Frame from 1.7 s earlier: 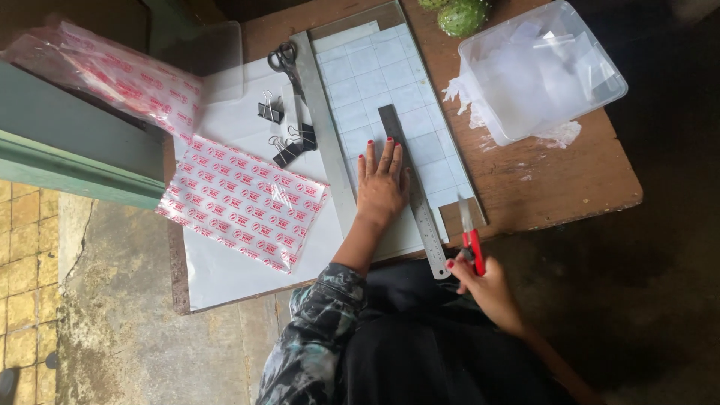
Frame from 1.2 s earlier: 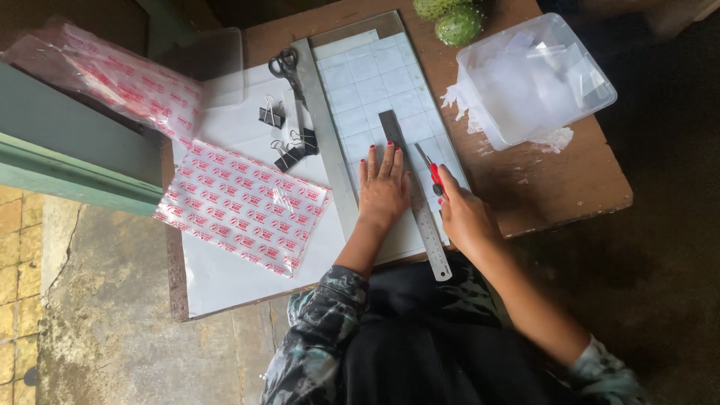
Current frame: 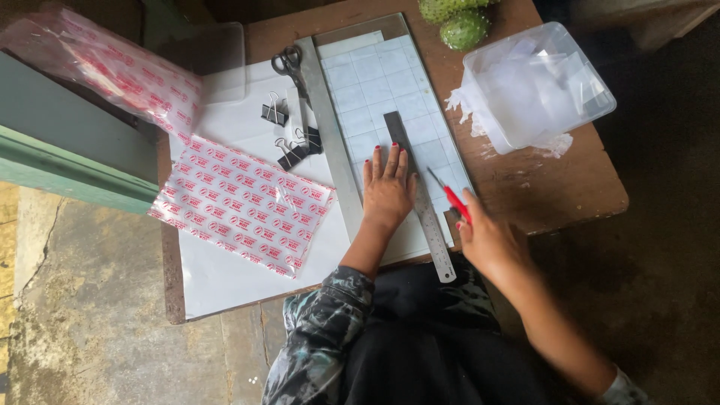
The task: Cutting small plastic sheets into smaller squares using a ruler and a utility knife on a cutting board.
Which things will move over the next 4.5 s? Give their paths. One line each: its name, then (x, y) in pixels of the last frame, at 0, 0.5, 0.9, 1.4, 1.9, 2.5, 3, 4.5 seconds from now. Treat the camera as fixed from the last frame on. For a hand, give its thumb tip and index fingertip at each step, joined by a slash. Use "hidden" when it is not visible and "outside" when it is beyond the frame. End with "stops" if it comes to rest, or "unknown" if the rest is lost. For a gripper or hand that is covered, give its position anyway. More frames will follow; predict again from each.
red utility knife: (453, 199) (418, 133) (437, 110) (534, 71) (430, 159) (424, 169) (443, 149) (474, 246)
right hand: (459, 229)/(460, 195) (437, 156)/(435, 141) (457, 133)/(453, 122) (533, 99)/(556, 86) (439, 183)/(431, 150) (437, 199)/(427, 165) (453, 170)/(456, 161) (441, 261)/(457, 263)

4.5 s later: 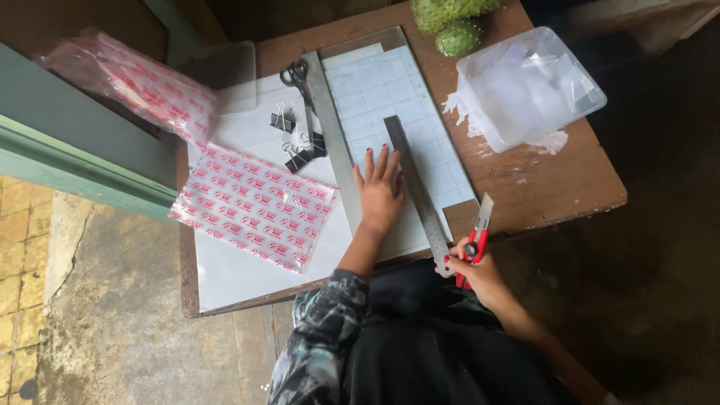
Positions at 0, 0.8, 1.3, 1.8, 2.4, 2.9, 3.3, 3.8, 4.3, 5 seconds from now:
steel ruler: (417, 194) (521, 165) (508, 165) (474, 182) (424, 190) (415, 192) stops
red utility knife: (475, 242) (595, 260) (585, 262) (552, 263) (490, 246) (475, 244) (475, 246) (476, 215) (427, 164) (432, 189)
left hand: (401, 178)/(398, 152) (422, 185)/(400, 164) (425, 185)/(404, 163) (426, 184)/(405, 162) (411, 178)/(397, 156) (412, 183)/(403, 160) unknown
right hand: (443, 257)/(458, 259) (537, 261)/(559, 270) (530, 259)/(552, 270) (505, 265)/(524, 275) (449, 261)/(468, 265) (435, 261)/(455, 263) (437, 258)/(455, 262) (471, 235)/(479, 201) (437, 188)/(431, 163) (443, 219)/(435, 191)

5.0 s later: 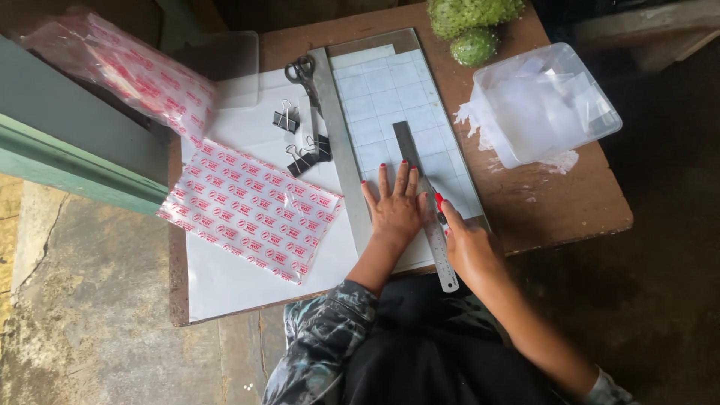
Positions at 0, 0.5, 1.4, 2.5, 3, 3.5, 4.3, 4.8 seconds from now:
steel ruler: (424, 204) (424, 206) (425, 207) (425, 205) (424, 204) (421, 204) (426, 206) (440, 197)
red utility knife: (440, 204) (461, 216) (424, 138) (432, 179) (452, 185) (439, 146) (580, 158) (519, 256)
left hand: (422, 196)/(412, 170) (423, 197)/(413, 172) (423, 196)/(414, 172) (422, 196)/(414, 171) (422, 195)/(414, 170) (420, 194)/(412, 171) (398, 209)/(392, 184) (411, 216)/(400, 192)
right hand: (450, 235)/(443, 205) (465, 240)/(466, 203) (443, 167)/(444, 153) (444, 208)/(437, 177) (460, 212)/(457, 178) (447, 174)/(455, 165) (562, 170)/(580, 176) (484, 286)/(496, 280)

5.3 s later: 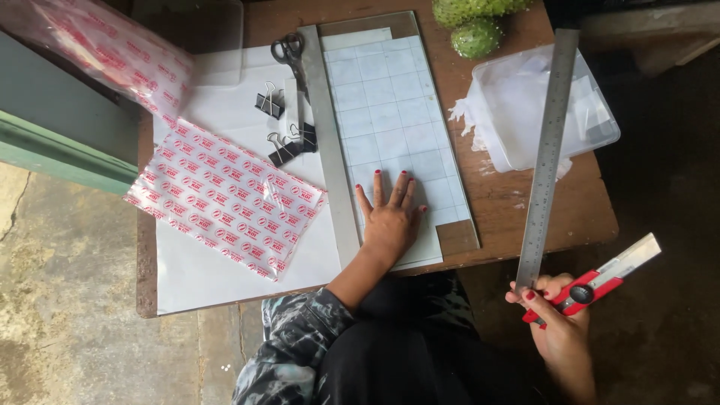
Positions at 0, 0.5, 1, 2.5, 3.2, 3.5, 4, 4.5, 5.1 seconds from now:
steel ruler: (547, 161) (484, 179) (431, 200) (413, 204) (413, 201) stops
red utility knife: (592, 283) (543, 277) (491, 273) (470, 270) (464, 266) (465, 266) (471, 268) (435, 185) (424, 190)
left hand: (423, 209)/(412, 180) (421, 209)/(411, 180) (405, 204)/(400, 172) (395, 190)/(394, 160) (402, 194)/(404, 165) (402, 194)/(403, 167) (406, 192)/(403, 167) (407, 193)/(406, 168) (408, 197)/(405, 173)
right hand: (527, 293)/(549, 299) (494, 293)/(511, 294) (456, 295)/(473, 294) (440, 291)/(453, 292) (433, 285)/(444, 287) (432, 284)/(444, 286) (452, 283)/(458, 283) (443, 214)/(438, 179) (436, 214)/(427, 184)

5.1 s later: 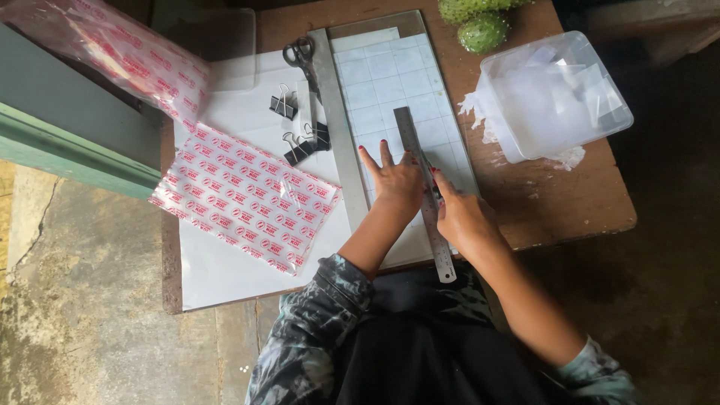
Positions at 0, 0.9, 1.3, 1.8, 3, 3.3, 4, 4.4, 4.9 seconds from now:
steel ruler: (424, 192) (423, 194) (423, 195) (423, 194) (469, 172) (474, 186) (472, 174) stops
red utility knife: (433, 183) (472, 188) (425, 131) (448, 114) (526, 238) (535, 251) (522, 234) (529, 237) (524, 231)
left hand: (418, 191)/(413, 168) (414, 191)/(412, 166) (419, 193)/(412, 161) (414, 193)/(412, 168) (418, 177)/(407, 146) (418, 170)/(413, 164) outside outside (134, 50)/(143, 13)
right hand: (446, 207)/(436, 177) (473, 214)/(477, 190) (436, 168)/(445, 148) (464, 144)/(466, 131) (490, 268)/(504, 266) (498, 276)/(511, 276) (486, 256)/(501, 257) (492, 261)/(504, 259) (491, 256)/(499, 252)

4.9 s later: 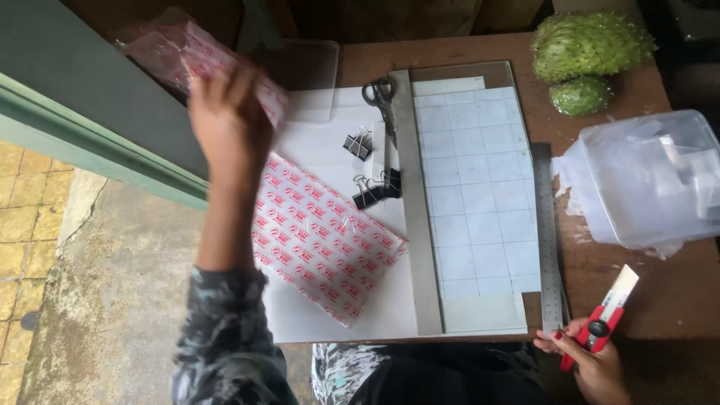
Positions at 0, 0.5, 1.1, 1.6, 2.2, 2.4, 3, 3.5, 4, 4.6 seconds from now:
steel ruler: (548, 239) (545, 237) (516, 238) (508, 242) (512, 178) (506, 176) (513, 203) stops
red utility knife: (602, 318) (602, 323) (576, 325) (578, 324) (580, 245) (561, 237) (567, 267) (567, 270) stops
flat red-printed plastic packet: (321, 240) (321, 240) (321, 240) (321, 240) (299, 232) (292, 230) (299, 226) (302, 230) (302, 226) (313, 233)
left hand: (240, 99)/(257, 66) (420, 267)/(437, 250) (511, 256)/(512, 255) (511, 263)/(510, 259) (339, 266)/(332, 241) (349, 262)/(324, 232) (354, 248)/(351, 241) (355, 279)/(335, 253) (358, 271)/(331, 248) (353, 244)/(332, 219)
right hand: (558, 338)/(568, 335) (556, 336)/(569, 334) (543, 340)/(552, 343) (544, 341)/(553, 338) (541, 268)/(549, 262) (533, 260)/(537, 252) (533, 287)/(537, 280) (532, 290)/(536, 281) (535, 292)/(538, 282) (538, 292)/(540, 283)

